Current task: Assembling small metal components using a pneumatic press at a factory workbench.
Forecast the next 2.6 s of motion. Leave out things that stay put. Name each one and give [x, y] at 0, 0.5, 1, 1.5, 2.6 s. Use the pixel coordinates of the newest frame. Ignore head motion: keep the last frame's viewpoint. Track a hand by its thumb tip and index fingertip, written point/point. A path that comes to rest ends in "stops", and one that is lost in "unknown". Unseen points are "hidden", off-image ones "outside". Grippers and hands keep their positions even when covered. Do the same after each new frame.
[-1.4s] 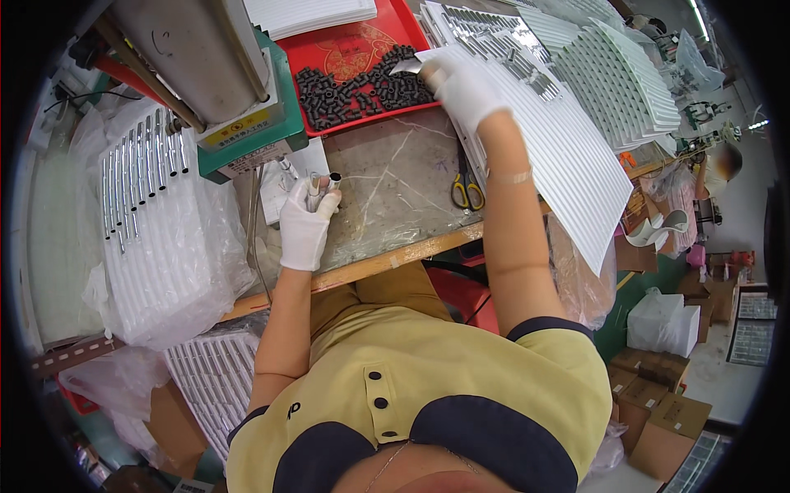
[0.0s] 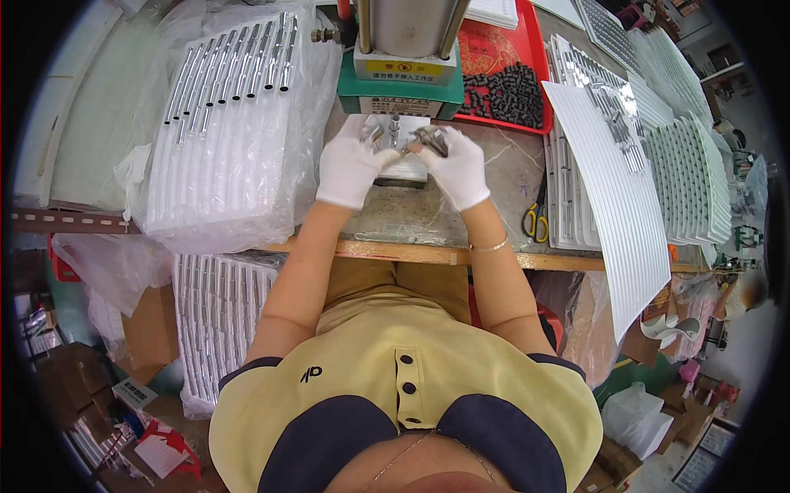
chrome metal tubes: [373, 134] [339, 144] [399, 182] [421, 209] hidden
metal tweezers: [430, 139] [411, 134] [454, 166] [477, 132] [490, 112]
left hand: [401, 146]/[386, 133] [359, 153]/[362, 150] [412, 195]/[401, 180] [422, 197]/[434, 214] [176, 133]/[170, 134]
right hand: [419, 149]/[427, 137] [395, 148]/[413, 123] [423, 171]/[422, 158] [488, 144]/[454, 141] [493, 110]/[499, 116]

